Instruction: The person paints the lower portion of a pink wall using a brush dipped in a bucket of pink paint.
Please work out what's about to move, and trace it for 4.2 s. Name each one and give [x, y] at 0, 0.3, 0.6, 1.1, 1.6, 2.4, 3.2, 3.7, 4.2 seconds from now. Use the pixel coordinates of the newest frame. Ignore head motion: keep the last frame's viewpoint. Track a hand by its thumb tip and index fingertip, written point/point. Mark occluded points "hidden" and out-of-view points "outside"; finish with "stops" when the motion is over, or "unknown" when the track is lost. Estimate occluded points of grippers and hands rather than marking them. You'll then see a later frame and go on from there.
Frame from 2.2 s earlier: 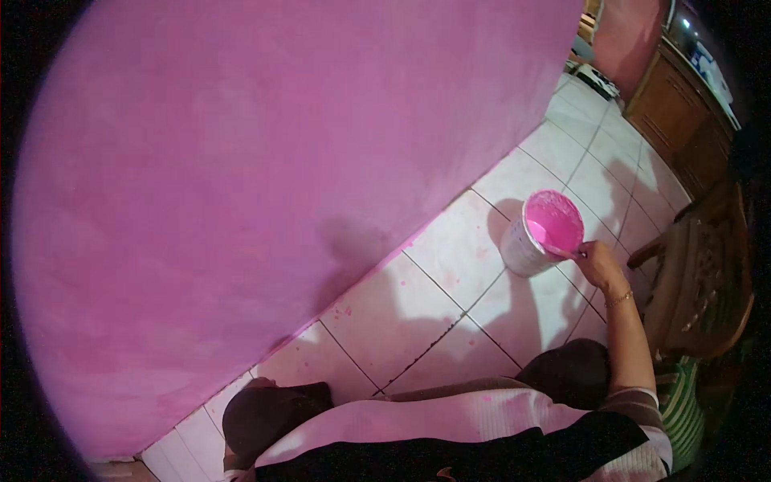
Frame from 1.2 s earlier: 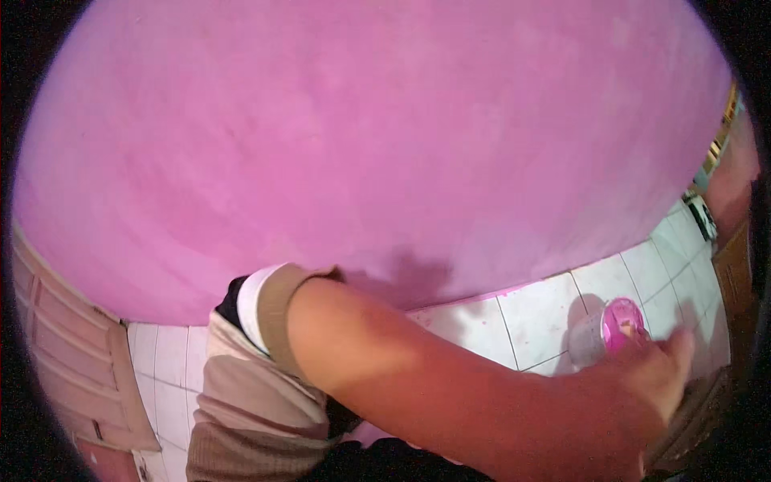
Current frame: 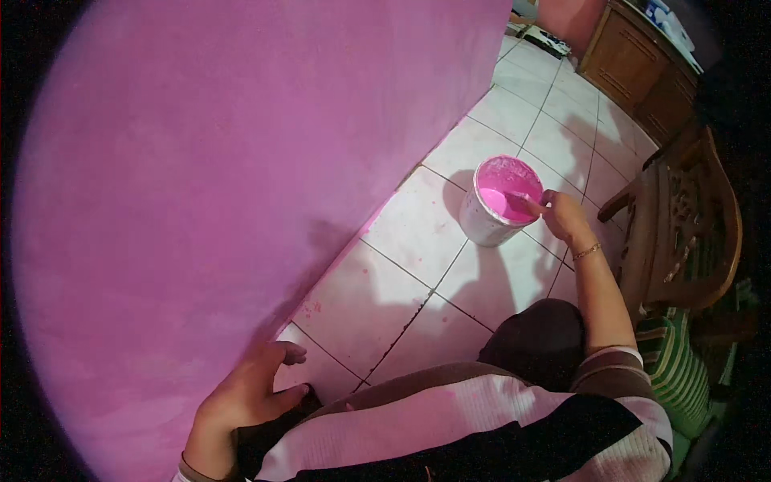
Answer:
paintbrush with pink paint: [531, 205] [526, 194] [543, 206] [557, 167] [567, 170] [556, 130] [518, 111] [512, 165] [615, 254]
white bucket of pink paint: [500, 201] [500, 201] [500, 201] [500, 201] [500, 201] [500, 193] [490, 149] [476, 218] [570, 300]
left hand: [301, 393]/[296, 354] [293, 387]/[287, 349] [284, 384]/[273, 350] [298, 375]/[292, 344] [341, 360]/[333, 337] [390, 361]/[343, 320] [385, 368]/[340, 323] [356, 374]/[343, 354] [229, 446]/[220, 431]
right hand: [529, 202]/[546, 208] [537, 196]/[548, 204] [555, 208]/[560, 212] [551, 193]/[565, 200] [555, 186]/[558, 199] [546, 142]/[545, 153] [504, 134]/[509, 152] [495, 195]/[485, 209] [585, 310]/[578, 333]

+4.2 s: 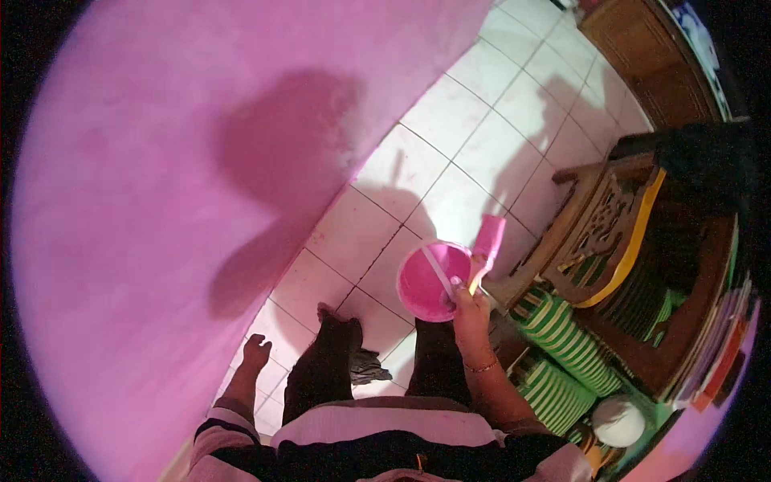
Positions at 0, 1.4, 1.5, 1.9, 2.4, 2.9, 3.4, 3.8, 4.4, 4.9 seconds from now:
paintbrush with pink paint: [484, 257] [653, 294] [648, 284] [612, 207] [572, 159] [524, 114] [531, 155] [515, 172] [508, 200] [584, 207]
white bucket of pink paint: [436, 281] [468, 405] [448, 397] [466, 299] [486, 214] [449, 231] [420, 291] [417, 297] [407, 304] [407, 326]
left hand: [271, 346]/[263, 337] [308, 427]/[306, 425] [311, 428]/[313, 429] [351, 440]/[346, 437] [397, 422]/[399, 421] [384, 430]/[387, 427] [345, 459]/[347, 454] [346, 461]/[348, 458] [325, 431]/[328, 430] [272, 424]/[275, 423]
right hand: [454, 282]/[448, 292] [607, 302]/[593, 308] [598, 294]/[586, 299] [582, 211]/[574, 223] [534, 151]/[536, 159] [504, 143]/[505, 149] [513, 184]/[513, 186] [492, 203]/[497, 207] [483, 224]/[488, 238] [534, 222]/[531, 238]

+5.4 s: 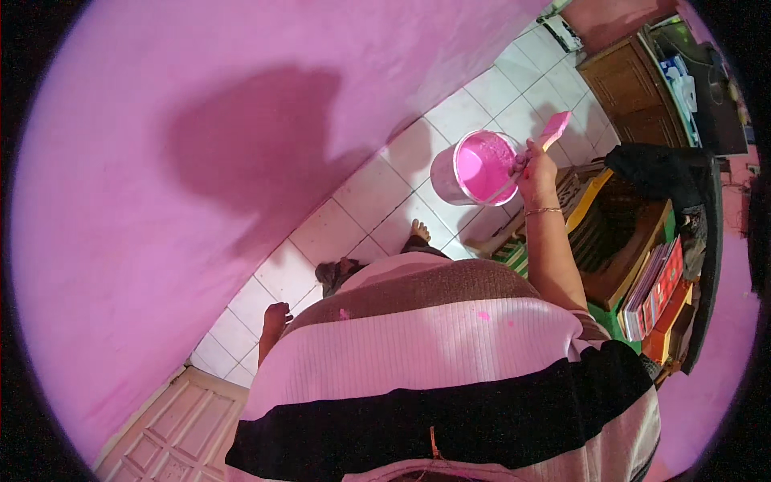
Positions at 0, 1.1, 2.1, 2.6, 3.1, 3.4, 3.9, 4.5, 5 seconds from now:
paintbrush with pink paint: [549, 135] [559, 134] [584, 136] [578, 126] [563, 118] [563, 125] [561, 116] [563, 124] [567, 131]
white bucket of pink paint: [476, 169] [497, 155] [528, 157] [518, 154] [505, 156] [503, 157] [500, 148] [501, 156] [511, 164]
left hand: [292, 313]/[289, 314] [303, 277]/[301, 278] [331, 272]/[328, 274] [303, 326]/[304, 326] [322, 331]/[318, 329] [309, 331]/[305, 329] [323, 337]/[325, 340] [304, 324]/[305, 325] [308, 329]/[313, 333]
right hand: [527, 139]/[528, 151] [542, 136]/[543, 144] [568, 139]/[570, 146] [560, 129]/[561, 138] [549, 126]/[550, 134] [547, 130]/[548, 138] [545, 121]/[546, 128] [548, 128]/[550, 136] [552, 134]/[553, 142]

